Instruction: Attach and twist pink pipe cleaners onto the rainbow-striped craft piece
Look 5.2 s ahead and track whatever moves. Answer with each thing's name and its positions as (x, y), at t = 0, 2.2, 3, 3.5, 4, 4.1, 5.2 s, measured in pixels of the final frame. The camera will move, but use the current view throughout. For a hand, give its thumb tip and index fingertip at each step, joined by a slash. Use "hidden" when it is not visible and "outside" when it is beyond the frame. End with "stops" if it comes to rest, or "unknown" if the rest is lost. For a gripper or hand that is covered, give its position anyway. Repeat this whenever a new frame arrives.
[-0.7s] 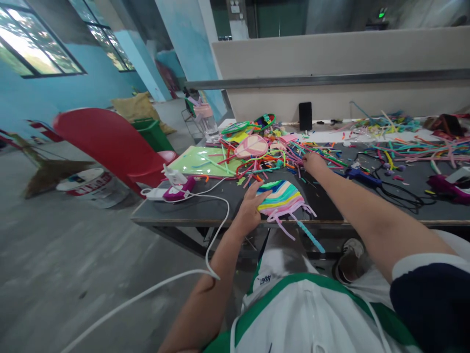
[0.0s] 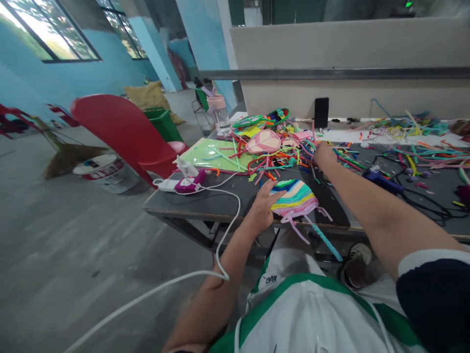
pink pipe cleaner: (314, 137) (376, 133) hidden hidden outside (450, 325) (339, 263)
left hand: (269, 208)/(288, 193) (271, 208)/(287, 194) (344, 292)/(355, 293) (319, 286)/(322, 279) (412, 337)/(412, 269) (425, 340)/(424, 294) (312, 237)/(311, 234)
right hand: (316, 153)/(318, 148) (360, 141)/(361, 137) unknown

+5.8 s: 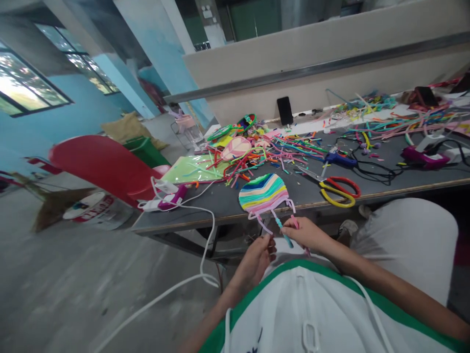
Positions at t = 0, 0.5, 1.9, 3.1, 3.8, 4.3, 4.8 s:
rainbow-striped pipe cleaner fan: (264, 194) (262, 193) (272, 196) (256, 190) (181, 199) (170, 205) (153, 211)
pink pipe cleaner: (302, 240) (311, 223) (286, 231) (290, 204) (214, 223) (204, 226) (191, 230)
left hand: (269, 235)/(276, 240) (271, 213)/(273, 210) (280, 227)/(284, 224) (270, 222)/(270, 218) (205, 233)/(205, 228) (193, 238)/(193, 233) (182, 242)/(180, 237)
right hand: (282, 230)/(285, 236) (334, 206)/(325, 210) (291, 232)/(289, 211) (317, 190)/(304, 182) (297, 174)/(291, 161) (247, 217)/(236, 211) (297, 107)/(296, 112)

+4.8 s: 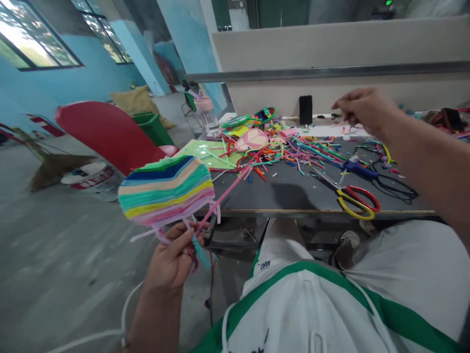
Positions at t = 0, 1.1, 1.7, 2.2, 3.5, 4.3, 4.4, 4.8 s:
rainbow-striped pipe cleaner fan: (167, 192) (220, 187) (287, 193) (291, 195) stops
pink pipe cleaner: (206, 218) (251, 218) (307, 218) (304, 222) (318, 221) (313, 219) (313, 219) (307, 221)
left hand: (196, 230)/(194, 224) (236, 230)/(236, 223) (295, 226)/(295, 224) (286, 244)/(287, 228) (292, 223)/(289, 225) (298, 220)/(296, 218) (303, 220)/(300, 214) (290, 220)/(295, 217)

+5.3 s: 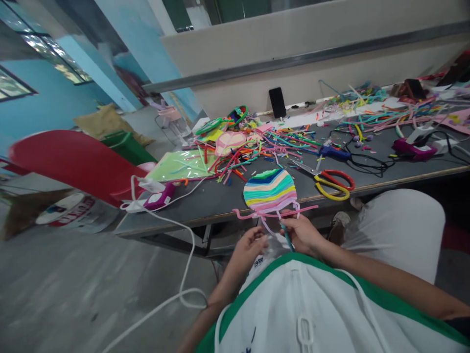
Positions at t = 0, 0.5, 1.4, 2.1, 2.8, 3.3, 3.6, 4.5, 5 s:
pink pipe cleaner: (275, 215) (271, 218) (273, 212) (279, 210) stops
left hand: (266, 233)/(264, 230) (274, 216)/(275, 215) (269, 215)/(268, 221) (272, 215)/(271, 221) (267, 216)/(265, 215) (246, 196)/(248, 200) (240, 191)/(242, 191) (270, 220)/(265, 217) (278, 214)/(275, 217)
right hand: (280, 220)/(284, 215) (280, 224)/(277, 219) (305, 200)/(303, 196) (296, 207)/(297, 206) (289, 207)/(289, 211) (289, 208)/(288, 212) (292, 206)/(290, 211) (293, 206)/(290, 209) (293, 210)/(293, 216)

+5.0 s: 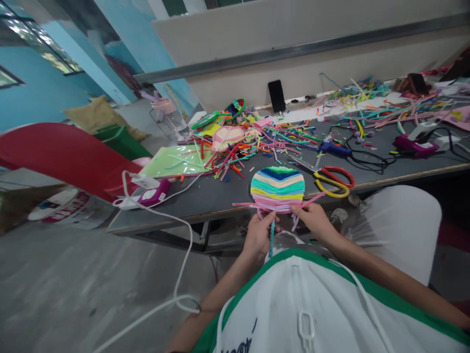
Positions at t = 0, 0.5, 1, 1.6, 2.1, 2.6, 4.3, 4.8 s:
rainbow-striped pipe cleaner fan: (278, 189) (275, 190) (275, 200) (272, 197) (274, 193) stops
pink pipe cleaner: (279, 207) (275, 207) (258, 209) (267, 206) (276, 201) (273, 201) (278, 203) (275, 206)
right hand: (292, 207)/(292, 213) (303, 194)/(304, 200) (234, 204)/(236, 206) (250, 179)/(254, 186) (274, 165)/(275, 171) (267, 170)/(265, 172) (280, 211)/(280, 213) (279, 211)/(278, 213)

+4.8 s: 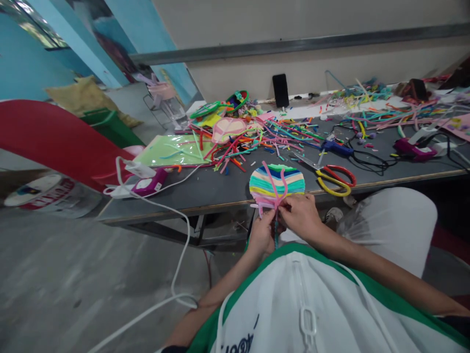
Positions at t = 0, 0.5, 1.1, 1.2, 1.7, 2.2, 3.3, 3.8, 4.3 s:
rainbow-striped pipe cleaner fan: (277, 185) (277, 185) (282, 178) (283, 178) (285, 176) (287, 175) (297, 171) (285, 176) (281, 178)
pink pipe cleaner: (278, 201) (274, 202) (283, 188) (283, 187) (280, 185) (280, 182) (280, 197) (266, 204) (263, 206)
right hand: (282, 207)/(281, 209) (276, 209)/(280, 211) (284, 193)/(285, 196) (284, 192)/(285, 195) (288, 188)/(287, 189) (290, 189)/(290, 187) (314, 190)/(306, 188) (303, 196)/(294, 193) (300, 204)/(293, 200)

